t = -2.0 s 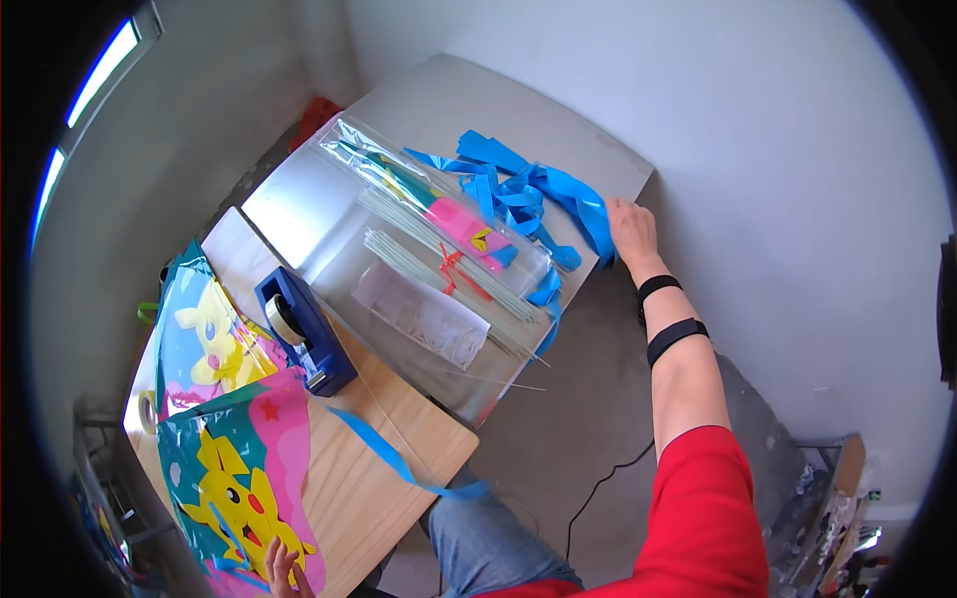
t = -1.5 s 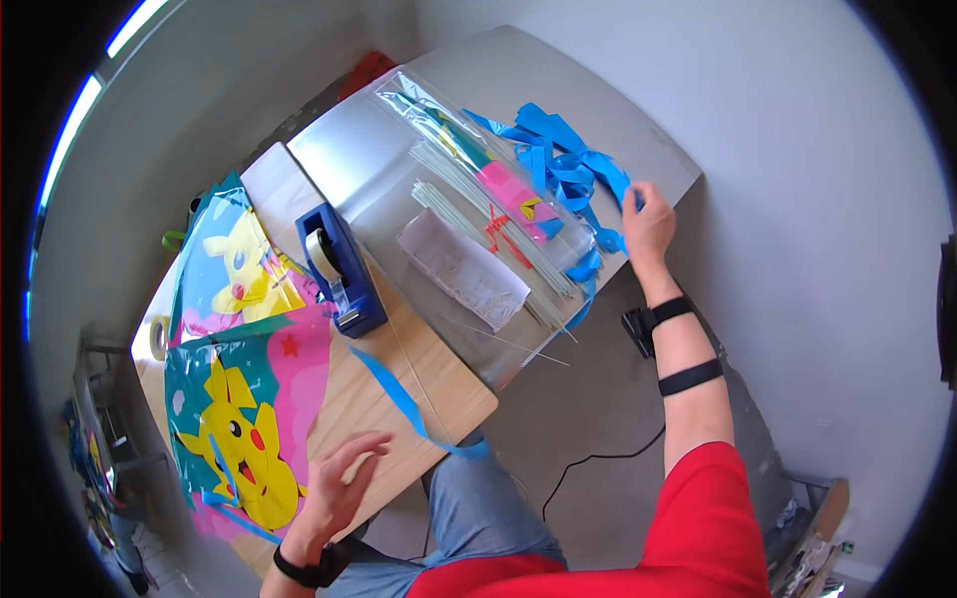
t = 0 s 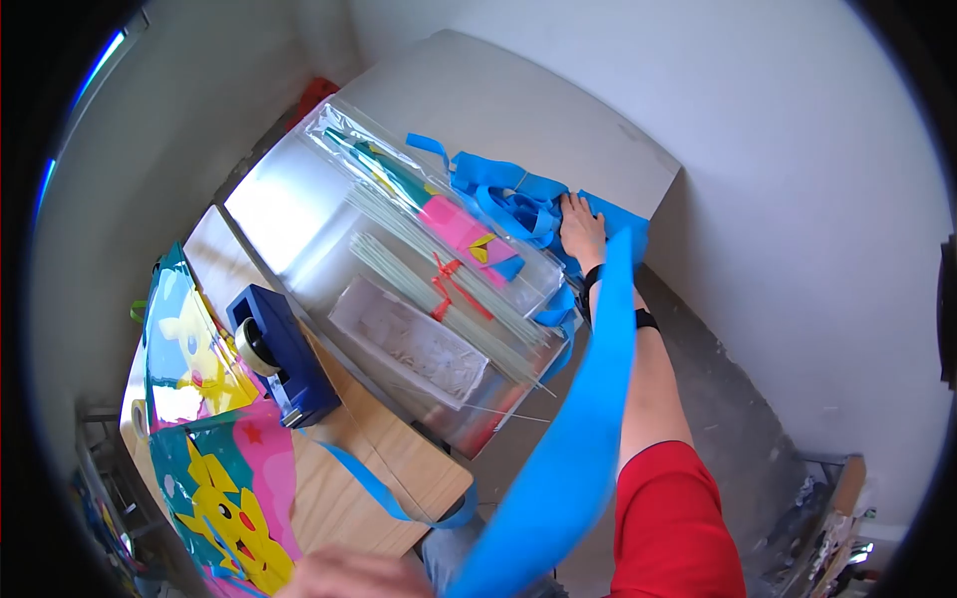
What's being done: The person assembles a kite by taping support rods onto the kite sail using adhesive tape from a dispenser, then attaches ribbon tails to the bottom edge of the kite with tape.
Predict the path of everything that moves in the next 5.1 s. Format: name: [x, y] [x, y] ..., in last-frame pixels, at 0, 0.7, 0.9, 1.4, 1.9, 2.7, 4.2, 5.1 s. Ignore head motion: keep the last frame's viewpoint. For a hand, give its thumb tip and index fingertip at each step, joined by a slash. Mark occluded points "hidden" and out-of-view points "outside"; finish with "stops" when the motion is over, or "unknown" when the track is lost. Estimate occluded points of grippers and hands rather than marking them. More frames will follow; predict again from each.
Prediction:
bundle of wide blue ribbons: [576, 209] [576, 209] [576, 209] [570, 218] [637, 244] [345, 219] [298, 274] [298, 274]
wide blue ribbon strip: [591, 411] [290, 518] [286, 552] [309, 521] [307, 537] [293, 557] outside outside
left hand: outside outside/[233, 586] outside outside outside outside outside outside
right hand: [561, 221]/[565, 192] [599, 193]/[614, 177] [582, 321]/[586, 304] [584, 235]/[595, 211] [645, 228]/[670, 219] [321, 164]/[342, 132] outside outside

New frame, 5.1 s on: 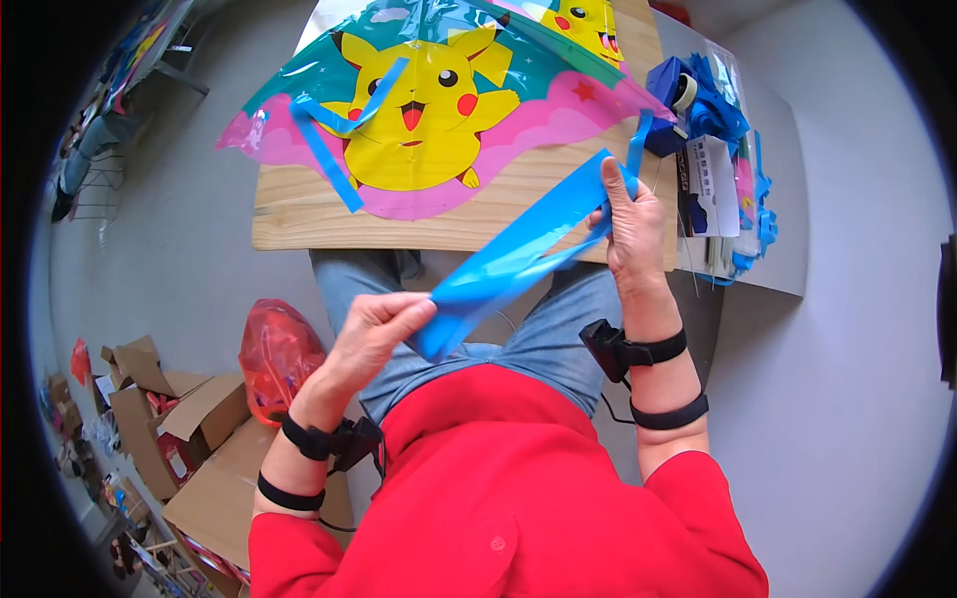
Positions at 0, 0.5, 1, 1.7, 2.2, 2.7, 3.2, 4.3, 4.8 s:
wide blue ribbon strip: [516, 254] [461, 266] [500, 308] [485, 299] [474, 269] [460, 254] [462, 323] [453, 263] [453, 268]
left hand: [429, 307]/[443, 307] [229, 255]/[242, 269] [318, 303]/[319, 311] [378, 242]/[403, 249] [436, 241]/[446, 240] [411, 256]/[422, 237] [440, 317]/[441, 322] [407, 242]/[425, 208] [403, 240]/[426, 207]
right hand: [607, 162]/[601, 183] [675, 274]/[674, 275] [700, 396]/[708, 375] [450, 269]/[453, 276] [461, 216]/[455, 223] [447, 266]/[441, 232] [444, 224]/[450, 229] [449, 227]/[442, 210] [449, 232]/[435, 208]

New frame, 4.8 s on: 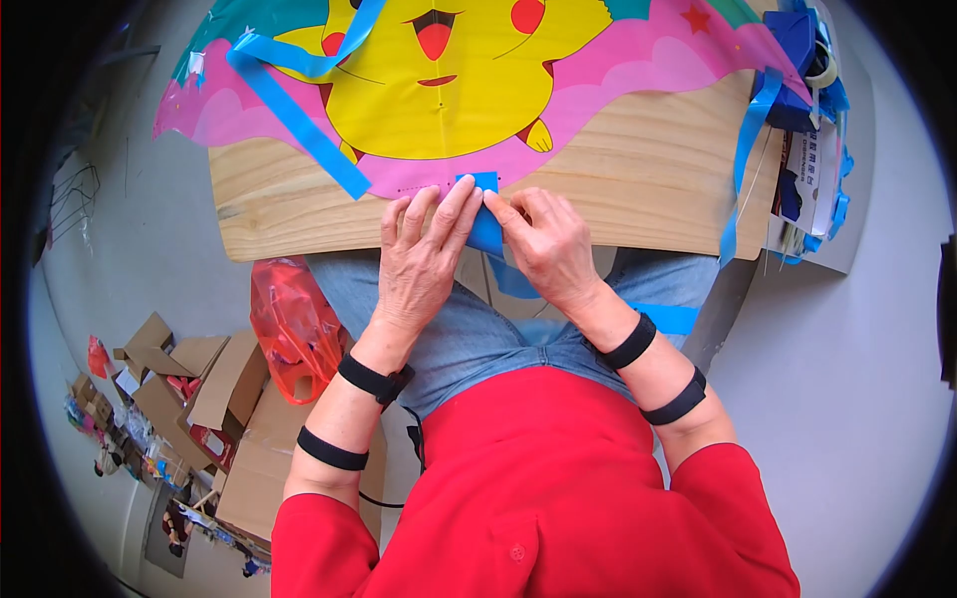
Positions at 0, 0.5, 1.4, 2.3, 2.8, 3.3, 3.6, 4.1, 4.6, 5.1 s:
wide blue ribbon strip: [523, 287] [522, 286] [522, 287] [520, 288] [523, 287] [522, 288] [521, 290] [554, 306] [571, 304] [571, 305]
right hand: [511, 224]/[491, 193] [513, 223]/[490, 193] [513, 222]/[488, 191] [512, 220]/[487, 188] [508, 221]/[490, 189] [506, 220]/[491, 190] [506, 220]/[490, 190] [527, 227]/[522, 191] [832, 156]/[818, 150] [815, 111]/[807, 112]

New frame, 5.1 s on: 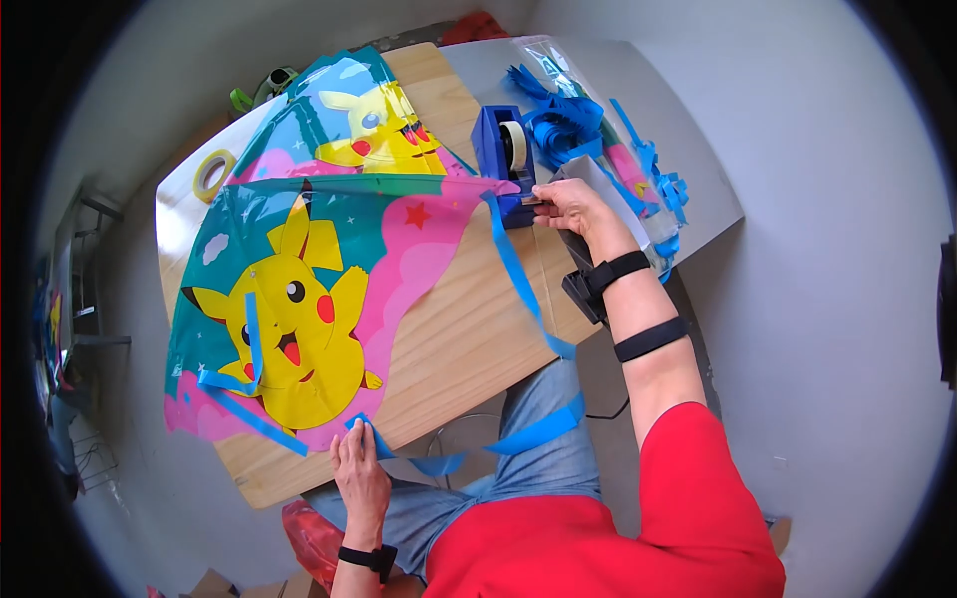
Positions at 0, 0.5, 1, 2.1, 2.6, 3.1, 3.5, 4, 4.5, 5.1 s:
piece of clear tape: [529, 199] [526, 218] [534, 218] [454, 325] [342, 422] [351, 414] [337, 427] [347, 416] stops
right hand: [532, 185]/[531, 192] [531, 213]/[526, 217] [550, 218]/[532, 227] [447, 323]/[454, 321] [346, 432]/[351, 418] [365, 422]/[349, 408] [347, 435]/[342, 422] [354, 420]/[354, 412] [351, 408]/[352, 405] [351, 409]/[352, 408]

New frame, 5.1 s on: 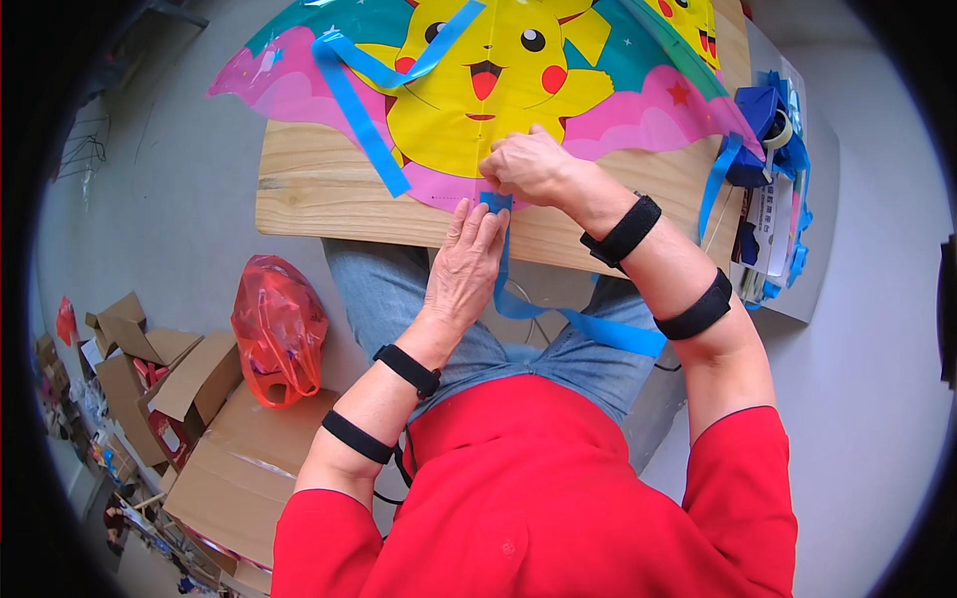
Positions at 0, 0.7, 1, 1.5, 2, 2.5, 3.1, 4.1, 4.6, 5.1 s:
wide blue ribbon strip: [541, 311] [540, 312] [540, 312] [539, 312] [535, 311] [516, 307] [561, 318] stops
left hand: [488, 254]/[499, 212] [483, 255]/[503, 209] [481, 256]/[503, 208] [489, 254]/[501, 210] [479, 255]/[502, 209] [482, 261]/[510, 213] [559, 254]/[564, 238] [547, 316]/[552, 306] [593, 307]/[594, 296] [781, 293]/[779, 289]
right hand: [503, 185]/[503, 185] [495, 181]/[497, 183] [493, 181]/[496, 183] [504, 178]/[502, 179] [488, 189]/[522, 165] [530, 153]/[550, 162] [750, 216]/[743, 210] [788, 248]/[792, 248] [790, 231]/[790, 233] [834, 275]/[833, 277]

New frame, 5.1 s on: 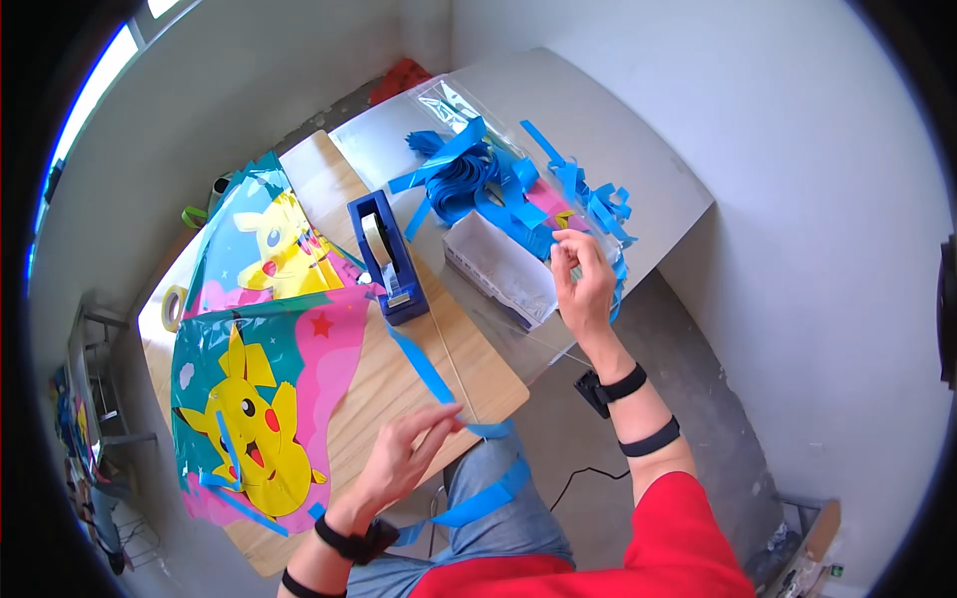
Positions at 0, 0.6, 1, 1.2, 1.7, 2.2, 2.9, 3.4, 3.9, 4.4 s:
bundle of wide blue ribbons: [473, 179] [473, 179] [473, 179] [473, 179] [473, 179] [473, 179] [468, 205] [449, 206] [461, 195] [468, 196]
long blue ribbon strip: [526, 209] [526, 179] [527, 107] [527, 113] [517, 83] [511, 319] [515, 297] stops
wide blue ribbon strip: hidden hidden hidden hidden hidden hidden [429, 171] [414, 148] [417, 209] [348, 278]
left hand: [448, 424]/[460, 409] [435, 462]/[445, 448] [425, 472]/[434, 455] [412, 485]/[422, 468] [386, 434]/[395, 414] [450, 245]/[454, 219] [439, 186]/[432, 185] [419, 132]/[426, 132] [412, 212]/[410, 205] [278, 307]/[278, 292]
right hand: [555, 247]/[562, 247] [539, 178]/[554, 173] [587, 63]/[586, 79] [562, 40]/[563, 58] [557, 5]/[556, 14] [548, 291]/[554, 296] [479, 192]/[487, 201] [453, 162]/[459, 173] [456, 144]/[462, 151] [500, 155]/[516, 158]

